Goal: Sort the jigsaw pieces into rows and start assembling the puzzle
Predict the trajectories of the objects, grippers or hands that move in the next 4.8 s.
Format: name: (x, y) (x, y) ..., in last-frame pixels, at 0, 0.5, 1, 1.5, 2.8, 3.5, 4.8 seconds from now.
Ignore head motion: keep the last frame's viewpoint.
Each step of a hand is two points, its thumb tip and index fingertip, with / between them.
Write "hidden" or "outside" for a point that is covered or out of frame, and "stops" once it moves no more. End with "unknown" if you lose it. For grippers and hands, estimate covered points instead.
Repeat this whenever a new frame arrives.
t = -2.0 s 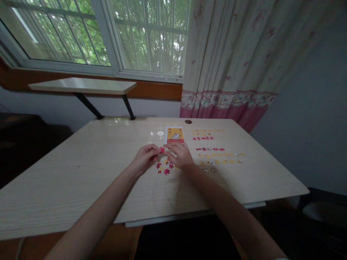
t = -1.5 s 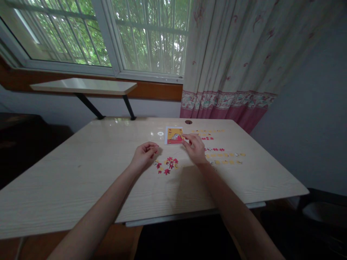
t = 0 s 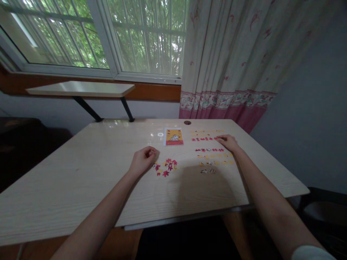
white patterned jigsaw piece: (155, 165) (155, 165) (155, 165) (156, 164) (165, 156) (179, 143) (221, 170)
left hand: (154, 154)/(157, 153) (153, 157)/(155, 157) (156, 167)/(159, 162) (155, 167)/(158, 163) (163, 157)/(162, 158) (160, 158)/(160, 160) (159, 158)/(159, 161)
right hand: (217, 139)/(217, 138) (214, 138)/(214, 134) (167, 160)/(164, 158) (164, 165)/(162, 163) (164, 159)/(163, 154) (180, 146)/(179, 140) (223, 171)/(221, 168)

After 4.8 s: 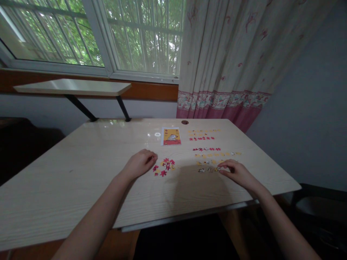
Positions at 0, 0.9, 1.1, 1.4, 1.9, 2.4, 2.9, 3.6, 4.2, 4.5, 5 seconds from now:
red jigsaw piece: (166, 160) (166, 160) (166, 159) (162, 156) (159, 153) (173, 137) (175, 137) (223, 147) stops
right hand: (220, 170)/(218, 167) (166, 160)/(165, 157) (166, 161)/(165, 159) (161, 156)/(160, 155) (161, 156)/(158, 150) (175, 141)/(174, 135) (177, 141)/(175, 135) (224, 147)/(224, 146) (208, 146)/(206, 144) (173, 162)/(170, 160) (172, 161)/(173, 159)

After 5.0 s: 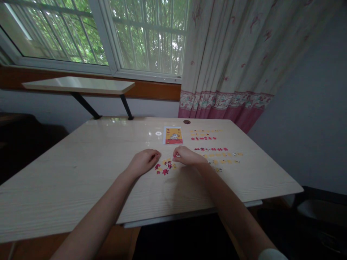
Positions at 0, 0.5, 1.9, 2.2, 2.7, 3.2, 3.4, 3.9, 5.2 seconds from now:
red jigsaw piece: (176, 156) (165, 154) (181, 139) (184, 135) (220, 137) stops
red jigsaw piece: (157, 166) (157, 166) (157, 166) (157, 166) (157, 166) (157, 166) (157, 166) (156, 165) (165, 154)
left hand: (159, 156)/(160, 158) (163, 157)/(164, 157) (159, 157)/(160, 157) (159, 156)/(160, 157) (159, 157)/(161, 157) (159, 157)/(161, 157) (158, 160)/(159, 162) (159, 168)/(161, 166) (165, 156)/(161, 154)
right hand: (174, 160)/(174, 158) (164, 155)/(166, 152) (184, 140)/(182, 136) (185, 137)/(184, 133) (221, 138)/(222, 137) (219, 138)/(219, 136) (196, 139)/(194, 139) (169, 158)/(168, 159) (165, 158)/(165, 153)

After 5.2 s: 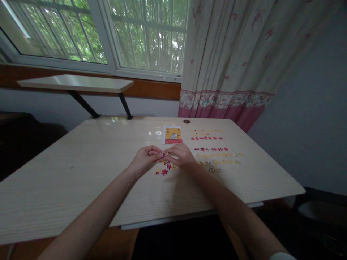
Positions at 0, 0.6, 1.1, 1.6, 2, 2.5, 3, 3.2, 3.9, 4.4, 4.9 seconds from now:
red jigsaw piece: (164, 154) (183, 141) (184, 141) (199, 137) (226, 138) stops
yellow and red jigsaw piece: (158, 173) (158, 173) (158, 173) hidden hidden hidden hidden hidden (158, 161) (159, 158) (159, 156)
left hand: (164, 156)/(161, 154) (153, 154)/(155, 153) (159, 164)/(156, 161) (158, 163)/(153, 163) (157, 163)/(153, 162) (156, 161)/(155, 161) (156, 161)/(156, 161) (156, 161)/(157, 161) (155, 162)/(156, 161) (158, 159)/(156, 160) (159, 155)/(157, 147)
right hand: (164, 158)/(164, 153) (185, 144)/(183, 139) (186, 143)/(184, 139) (201, 138)/(200, 136) (227, 138)/(227, 138) (228, 139)/(226, 139) (189, 137)/(186, 133) (169, 147)/(166, 145) (160, 161)/(159, 158) (157, 161)/(160, 160) (159, 160)/(157, 154)

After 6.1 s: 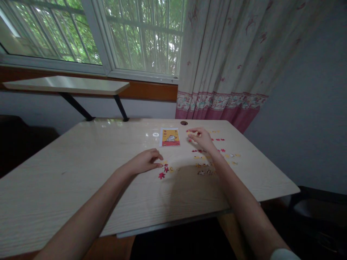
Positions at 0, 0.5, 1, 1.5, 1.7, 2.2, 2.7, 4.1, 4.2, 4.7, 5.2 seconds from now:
yellow and red jigsaw piece: (188, 133) (199, 134) (207, 135) stops
yellow jigsaw piece: (163, 165) (158, 160) (156, 161) (157, 161) (159, 154) (162, 151) (163, 151) (208, 132) (213, 133) stops
red jigsaw piece: (162, 176) (162, 176) (162, 176) (162, 176) (162, 176) (162, 176) (162, 176) (156, 165) stops
left hand: (161, 165)/(163, 162) (160, 162)/(162, 160) (158, 163)/(158, 161) (159, 164)/(158, 161) (163, 157)/(160, 155) (161, 151)/(160, 150) (162, 152)/(160, 151) (158, 166)/(157, 165) (158, 167)/(156, 165) (155, 169)/(156, 167) (157, 169)/(159, 168)

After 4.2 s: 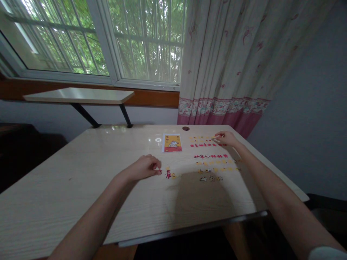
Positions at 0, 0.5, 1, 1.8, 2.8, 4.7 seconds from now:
red jigsaw piece: (159, 171) (159, 171) (159, 171) (169, 160) (172, 159) (232, 143)
left hand: (161, 173)/(159, 171) (158, 175)/(159, 173) (160, 175)/(162, 174) (172, 162)/(167, 160) (172, 162)/(167, 161) (164, 166)/(163, 166)
right hand: (216, 138)/(215, 137) (215, 142)/(216, 141) (179, 156)/(177, 155) (172, 163)/(172, 160) (175, 160)/(173, 158) (231, 143)/(232, 143)

